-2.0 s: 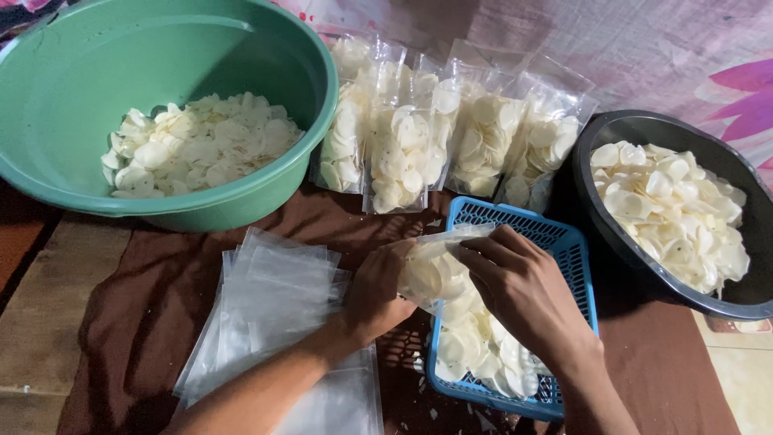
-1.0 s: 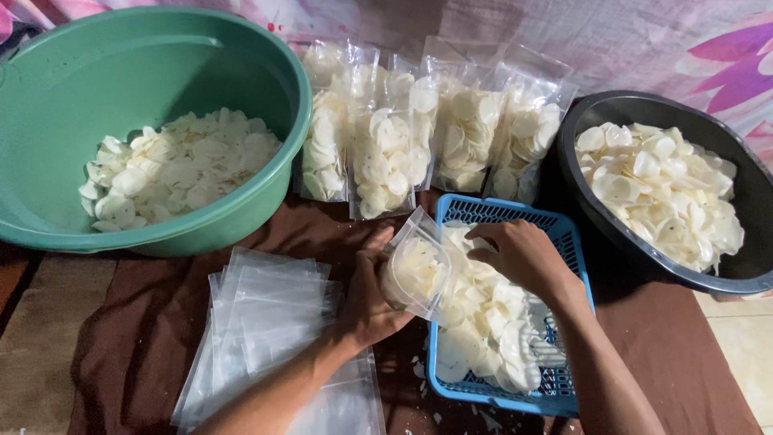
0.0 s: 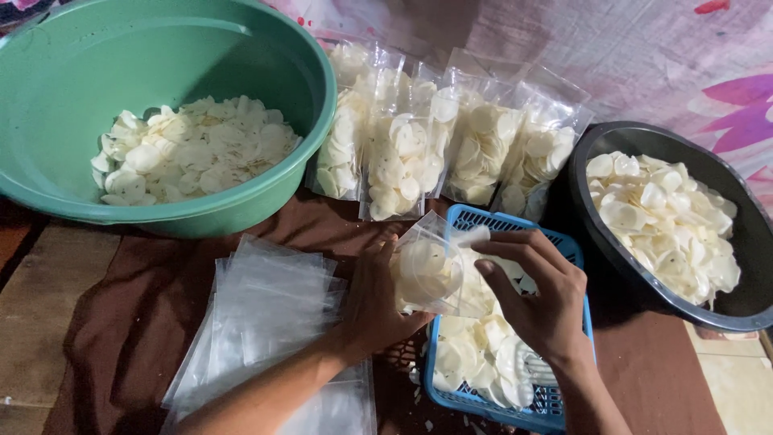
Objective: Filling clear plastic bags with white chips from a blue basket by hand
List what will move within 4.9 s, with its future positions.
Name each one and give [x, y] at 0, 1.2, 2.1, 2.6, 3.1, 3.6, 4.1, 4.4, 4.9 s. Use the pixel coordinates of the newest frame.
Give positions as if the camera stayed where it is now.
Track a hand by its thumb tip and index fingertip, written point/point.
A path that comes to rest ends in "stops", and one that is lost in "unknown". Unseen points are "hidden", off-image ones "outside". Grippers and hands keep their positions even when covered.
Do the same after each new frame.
white chip: hidden hidden [485, 211] [459, 246] hidden hidden hidden hidden hidden
left hand: [445, 306]/[398, 233] [446, 304]/[427, 254] [457, 304]/[412, 238] [441, 308]/[407, 252] [435, 319]/[403, 257] [429, 303]/[413, 233] [438, 329]/[412, 233] [433, 303]/[412, 238] [433, 303]/[414, 241]
right hand: [478, 259]/[478, 250] [487, 245]/[484, 254] [505, 221]/[494, 211] [472, 252]/[474, 258] [476, 282]/[454, 276] [489, 226]/[478, 219] [467, 268]/[476, 272] [465, 272]/[470, 265] [481, 269]/[470, 259]

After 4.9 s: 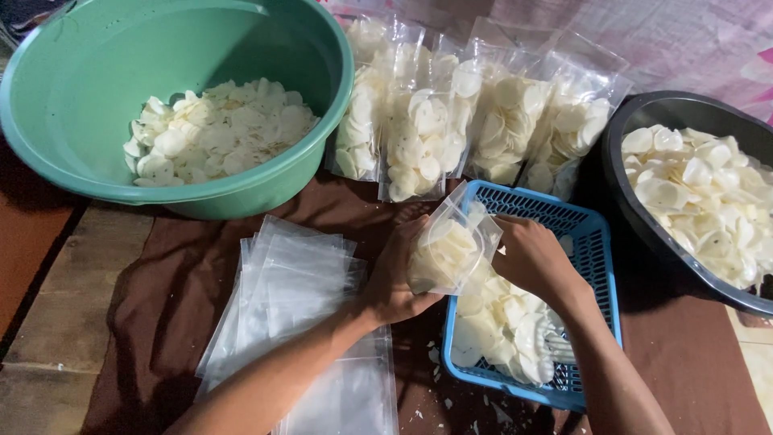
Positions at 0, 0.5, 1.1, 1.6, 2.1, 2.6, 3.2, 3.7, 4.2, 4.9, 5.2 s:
clear plastic bag of chips: [449, 249] [449, 249] [446, 255] [448, 250] [449, 246] [453, 251] [441, 258] [434, 255] [421, 238] [441, 232] [437, 233]
white chip: [479, 213] [499, 220] hidden hidden hidden hidden hidden hidden hidden hidden hidden
left hand: [452, 285]/[432, 222] [451, 285]/[429, 216] [445, 285]/[432, 225] [448, 288]/[434, 225] [447, 285]/[433, 222] [447, 288]/[433, 223] [448, 289]/[432, 226] [452, 285]/[427, 222] [439, 271]/[409, 221] [441, 269]/[412, 221] [461, 280]/[410, 213]
right hand: [503, 251]/[492, 241] [526, 219]/[533, 224] [460, 235]/[460, 229] [505, 222]/[496, 204] [509, 232]/[507, 235] [529, 211]/[520, 204] [458, 223]/[456, 236] [460, 231]/[457, 231] [479, 182]/[487, 158] [501, 201]/[491, 193] [491, 199]/[480, 196]

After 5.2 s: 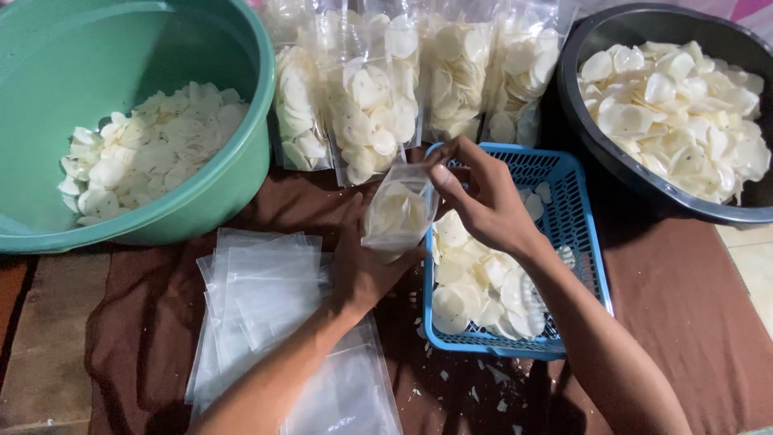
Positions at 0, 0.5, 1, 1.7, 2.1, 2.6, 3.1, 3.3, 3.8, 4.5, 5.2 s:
clear plastic bag of chips: [397, 210] [389, 210] [389, 206] [402, 212] [412, 226] [404, 216] [402, 212] [403, 212] [409, 226] stops
white chip: hidden hidden hidden [441, 150] [424, 200] hidden hidden hidden hidden hidden hidden
left hand: [431, 253]/[365, 195] [416, 255]/[390, 226] [423, 242]/[396, 218] [422, 244]/[386, 203] [417, 250]/[386, 212] [417, 249]/[387, 213] [418, 242]/[383, 209] [417, 241]/[384, 210] [416, 251]/[384, 214] stops
right hand: [437, 166]/[428, 164] [466, 171]/[475, 173] [451, 211]/[458, 207] [461, 148]/[457, 137] [442, 211]/[439, 204] [444, 180]/[440, 179] [467, 221]/[470, 213] [469, 206]/[469, 204] [445, 209]/[444, 203] [455, 209]/[454, 194] [450, 198]/[457, 213]

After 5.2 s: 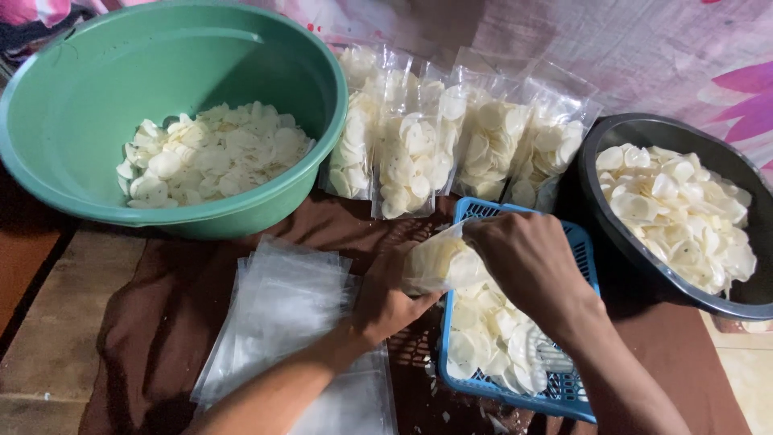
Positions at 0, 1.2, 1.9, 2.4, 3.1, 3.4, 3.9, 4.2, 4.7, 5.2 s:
white chip: hidden [488, 209] [465, 230] hidden hidden hidden hidden hidden hidden hidden
left hand: [443, 287]/[425, 247] [460, 282]/[430, 245] [455, 286]/[426, 249] [451, 287]/[429, 249] [448, 288]/[430, 252] [444, 289]/[429, 252] [447, 284]/[429, 250] [460, 279]/[427, 240] [444, 280]/[425, 248] [444, 291]/[423, 247]
right hand: [486, 241]/[490, 256] [503, 219]/[500, 207] [491, 237]/[477, 247] [470, 248]/[472, 258] [465, 258]/[465, 270] [473, 255]/[467, 264] [485, 256]/[457, 267] [516, 228]/[503, 224] [488, 255]/[484, 257] [531, 224]/[531, 212]

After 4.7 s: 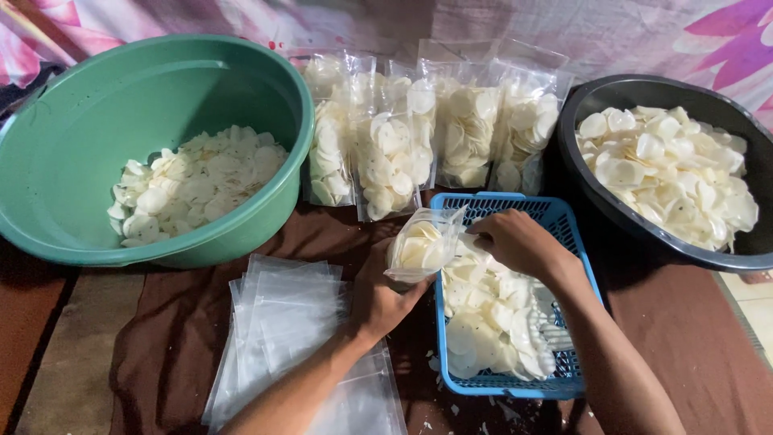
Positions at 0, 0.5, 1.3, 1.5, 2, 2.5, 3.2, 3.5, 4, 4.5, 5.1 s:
clear plastic bag of chips: [423, 244] [429, 247] [425, 255] [429, 259] [433, 259] [435, 253] [435, 258] [427, 260] [423, 261] [425, 262] [434, 252]
left hand: [431, 273]/[406, 244] [432, 283]/[405, 243] [432, 281]/[408, 245] [432, 283]/[407, 245] [439, 281]/[412, 245] [439, 282]/[409, 239] [433, 289]/[410, 248] [432, 287]/[408, 246] [433, 286]/[407, 246] [432, 287]/[409, 246] [433, 278]/[407, 244]
right hand: [474, 240]/[471, 243] [499, 205]/[496, 194] [450, 260]/[435, 244] [458, 251]/[443, 239] [474, 249]/[479, 270] [494, 219]/[485, 222] [515, 219]/[510, 202] [462, 262]/[427, 246] [452, 265]/[427, 246] [448, 258]/[425, 254] [481, 294]/[484, 278]

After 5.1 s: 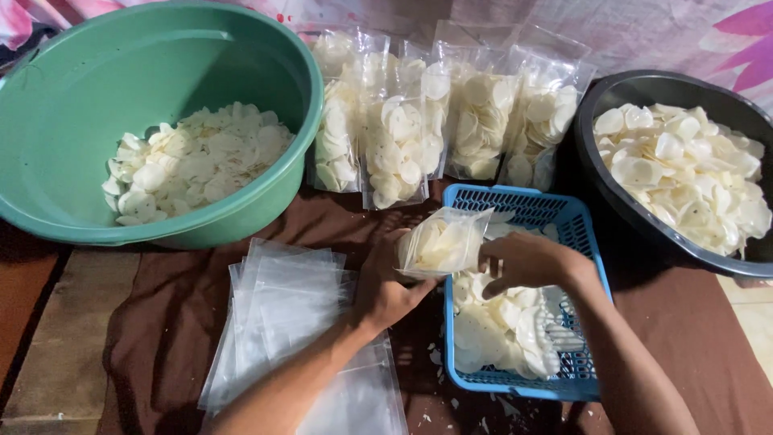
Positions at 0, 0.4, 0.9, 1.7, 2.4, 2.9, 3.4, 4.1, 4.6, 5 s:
clear plastic bag of chips: [442, 244] [439, 246] [428, 252] [435, 242] [431, 238] [431, 241] [430, 250] [437, 248] stops
right hand: [485, 290]/[489, 273] [503, 233]/[495, 222] [457, 254]/[436, 234] [504, 208]/[485, 215] [476, 248]/[469, 240] [499, 192]/[486, 177] [453, 259]/[443, 247] [497, 213]/[481, 196] [466, 240]/[479, 246] [511, 216]/[500, 199]

